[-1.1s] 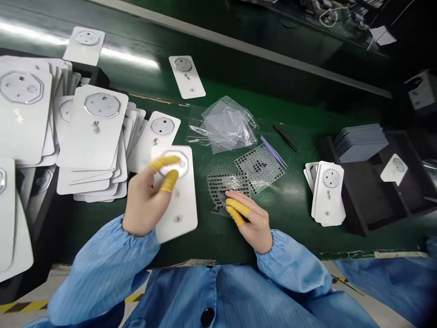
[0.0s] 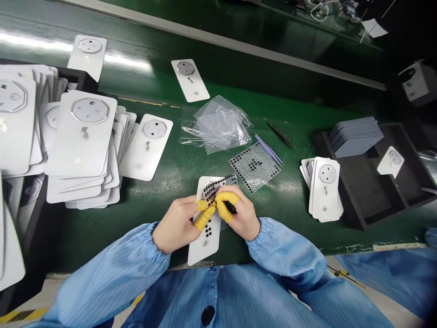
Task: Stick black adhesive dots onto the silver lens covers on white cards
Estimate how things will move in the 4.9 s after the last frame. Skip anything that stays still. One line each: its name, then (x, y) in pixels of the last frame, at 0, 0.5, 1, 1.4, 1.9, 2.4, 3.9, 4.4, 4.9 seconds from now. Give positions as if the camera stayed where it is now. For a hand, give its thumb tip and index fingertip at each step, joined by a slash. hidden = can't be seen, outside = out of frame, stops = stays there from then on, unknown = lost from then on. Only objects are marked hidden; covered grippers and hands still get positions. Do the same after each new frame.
white card with silver lens cover: (205, 223) (205, 223) (160, 192) (201, 223) (199, 217) (199, 218) (338, 213) stops
white card with silver lens cover: (190, 80) (190, 80) (190, 80) (190, 80) (190, 80) (190, 80) (190, 80) (214, 47) (147, 185)
clear sheet of black adhesive dots: (216, 199) (216, 197) (215, 205) (205, 198) (190, 188) (190, 188) (190, 188) (190, 188) (216, 200)
left hand: (210, 210)/(211, 215) (210, 209)/(209, 215) (169, 184)/(149, 149) (209, 218)/(211, 203) (202, 216)/(207, 216) (205, 216)/(204, 222) (199, 200)/(203, 195) (188, 185)/(187, 170) (158, 176)/(152, 150)
right hand: (219, 204)/(216, 202) (219, 206)/(211, 200) (223, 202)/(217, 197) (217, 210)/(201, 205) (212, 219)/(201, 196) (215, 220)/(204, 198) (278, 131)/(279, 113) (214, 57)/(218, 52) (215, 218)/(213, 209)

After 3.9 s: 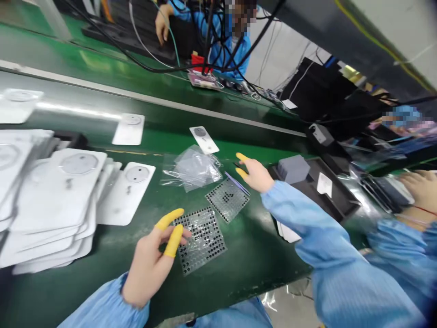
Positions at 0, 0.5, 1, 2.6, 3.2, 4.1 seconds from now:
white card with silver lens cover: (204, 139) (196, 131) (129, 225) (127, 239) (179, 244) (182, 246)
left hand: (177, 235)/(181, 229) (167, 221)/(166, 208) (138, 217)/(134, 194) (147, 220)/(144, 198) (187, 239)/(183, 214) (188, 250)/(182, 217)
right hand: (238, 169)/(237, 157) (188, 128)/(191, 124) (192, 254)/(190, 244) (199, 237)/(198, 227) (196, 248)/(185, 239) (198, 253)/(187, 235)

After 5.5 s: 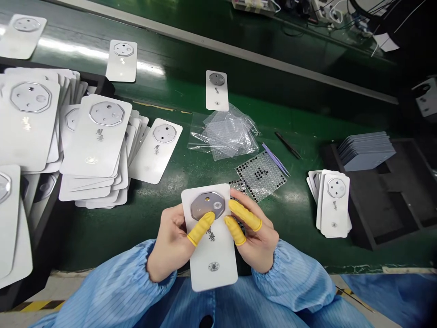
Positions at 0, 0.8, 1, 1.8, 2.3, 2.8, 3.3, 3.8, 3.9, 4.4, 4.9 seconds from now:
white card with silver lens cover: (210, 237) (206, 224) (205, 223) (168, 179) (174, 169) stops
white card with silver lens cover: (217, 90) (217, 90) (217, 90) (217, 90) (217, 90) (217, 90) (217, 90) (266, 93) (267, 96) (260, 173) (260, 236)
clear sheet of black adhesive dots: (240, 190) (240, 190) (240, 190) (228, 206) (228, 213) (228, 217) (228, 221) (223, 220) (223, 222) (239, 222) (239, 222)
left hand: (224, 224)/(217, 219) (219, 206)/(212, 194) (218, 201)/(208, 190) (181, 172)/(171, 160) (231, 224)/(230, 214) (223, 226)/(229, 220) (223, 172)/(210, 163) (265, 99)/(256, 94) (264, 96)/(255, 90) (258, 182)/(236, 154) (253, 236)/(239, 202)
right hand: (228, 219)/(231, 205) (229, 216)/(231, 201) (228, 213)/(229, 198) (232, 215)/(224, 209) (231, 222)/(225, 215) (233, 223)/(224, 217) (239, 211)/(235, 209) (243, 210)/(239, 207) (244, 210)/(242, 207) (304, 196)/(318, 190) (261, 228)/(251, 219)

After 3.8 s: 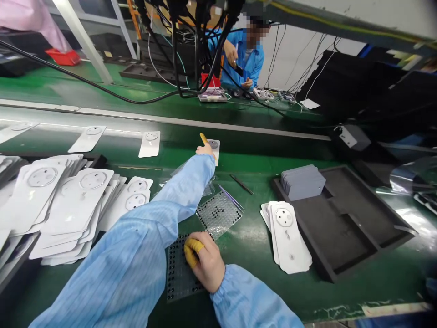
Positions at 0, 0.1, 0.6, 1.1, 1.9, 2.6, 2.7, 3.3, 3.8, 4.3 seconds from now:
white card with silver lens cover: (213, 152) (214, 154) (190, 214) (172, 265) (173, 256) (135, 247) (120, 258) (167, 268) (167, 268) (141, 261)
clear sheet of black adhesive dots: (183, 267) (183, 269) (203, 269) (203, 269) (203, 269) (203, 269) (201, 267) (195, 256) (191, 259) (166, 269)
left hand: (217, 154)/(211, 151) (216, 153)/(210, 149) (196, 221)/(187, 199) (180, 271)/(182, 241) (185, 281)/(182, 241) (142, 256)/(125, 225) (128, 260)/(130, 247) (177, 269)/(182, 264) (174, 268)/(180, 259) (146, 272)/(118, 238)
right hand: (188, 250)/(182, 247) (189, 250)/(184, 246) (223, 228)/(221, 222) (194, 264)/(181, 254) (187, 268)/(179, 250) (183, 272)/(185, 242) (188, 272)/(181, 256) (186, 269)/(177, 263) (181, 262)/(177, 258) (177, 254)/(164, 246)

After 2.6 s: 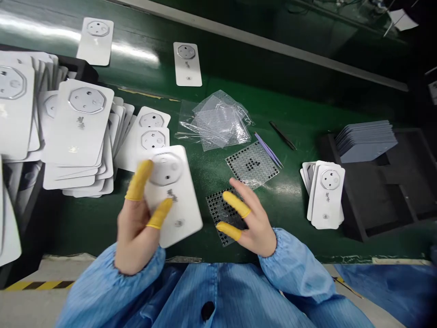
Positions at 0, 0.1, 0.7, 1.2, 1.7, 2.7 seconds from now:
white card with silver lens cover: (172, 195) (154, 203) (208, 216) (208, 216) (185, 213) (204, 219)
clear sheet of black adhesive dots: (227, 215) (228, 211) (228, 204) (226, 206) (215, 222) (215, 222)
left hand: (179, 203)/(150, 165) (162, 204)/(161, 191) (218, 217)/(221, 212) (211, 214)/(215, 206) (188, 219)/(144, 180) (213, 233)/(208, 207)
right hand: (223, 219)/(226, 192) (224, 218)/(217, 204) (228, 218)/(219, 212) (220, 210)/(215, 206) (223, 206)/(211, 197) (213, 223)/(202, 203)

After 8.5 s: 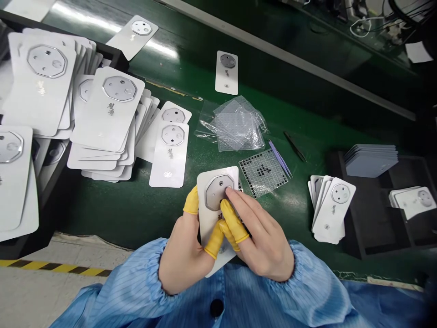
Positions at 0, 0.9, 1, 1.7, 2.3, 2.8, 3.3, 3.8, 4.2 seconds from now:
white card with silver lens cover: (218, 220) (226, 226) (225, 229) (227, 227) (222, 236) (221, 230) (224, 222) (222, 222) (221, 215)
left hand: (224, 225)/(211, 182) (235, 236)/(213, 183) (232, 235)/(212, 184) (231, 227)/(216, 178) (230, 232)/(227, 190) (231, 225)/(226, 186) (237, 215)/(230, 208) (233, 217)/(226, 215) (236, 206)/(227, 202)
right hand: (231, 229)/(223, 213) (238, 229)/(227, 210) (236, 230)/(227, 210) (239, 221)/(229, 209) (241, 220)/(226, 205) (239, 214)/(227, 204) (250, 198)/(257, 174) (248, 203)/(256, 181) (243, 195)/(251, 175)

